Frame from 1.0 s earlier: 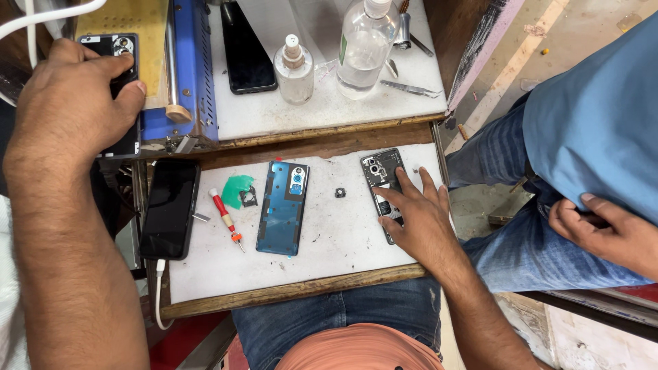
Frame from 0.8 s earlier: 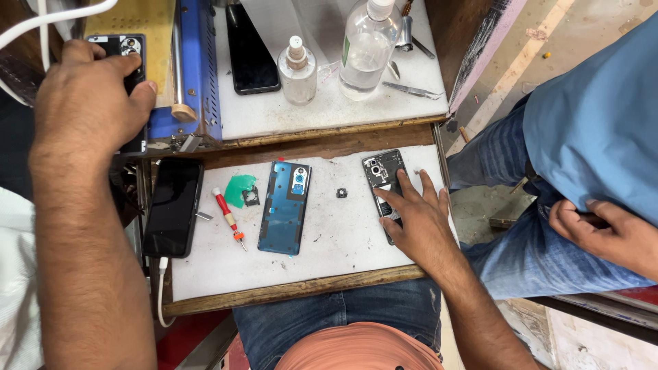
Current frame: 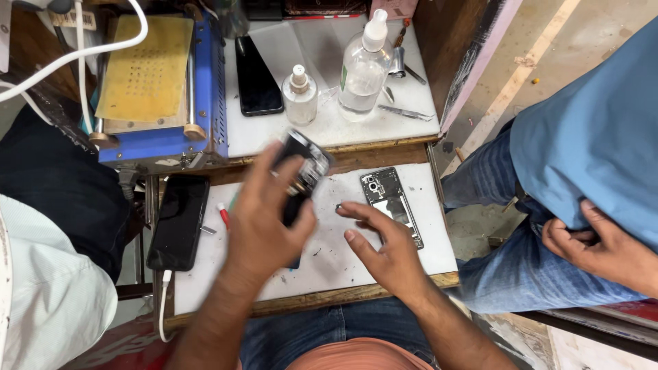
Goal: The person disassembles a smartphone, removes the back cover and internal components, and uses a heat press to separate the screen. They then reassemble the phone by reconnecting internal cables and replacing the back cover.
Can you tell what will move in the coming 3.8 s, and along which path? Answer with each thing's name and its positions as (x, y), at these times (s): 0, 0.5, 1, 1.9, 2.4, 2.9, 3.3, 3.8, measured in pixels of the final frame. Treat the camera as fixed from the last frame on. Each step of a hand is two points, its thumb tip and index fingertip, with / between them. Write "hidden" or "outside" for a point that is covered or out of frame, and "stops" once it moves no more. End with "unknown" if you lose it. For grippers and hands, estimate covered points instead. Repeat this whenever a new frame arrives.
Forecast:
purple phone back housing with orange flex cable: (292, 185) (342, 263) (337, 236) (364, 238) (348, 265) (359, 268) (353, 258) (352, 258)
left hand: (306, 204)/(294, 158) (338, 256)/(348, 223) (348, 262)/(330, 228) (367, 254)/(371, 235) (356, 239)/(353, 231) (356, 237)/(357, 236) (353, 245)/(352, 239) (349, 247)/(351, 236)
right hand: (351, 237)/(348, 212) (377, 240)/(378, 204) (373, 242)/(370, 210) (378, 237)/(376, 226) (368, 258)/(363, 251) (372, 253)/(368, 245) (364, 249)/(362, 244) (362, 250)/(361, 246)

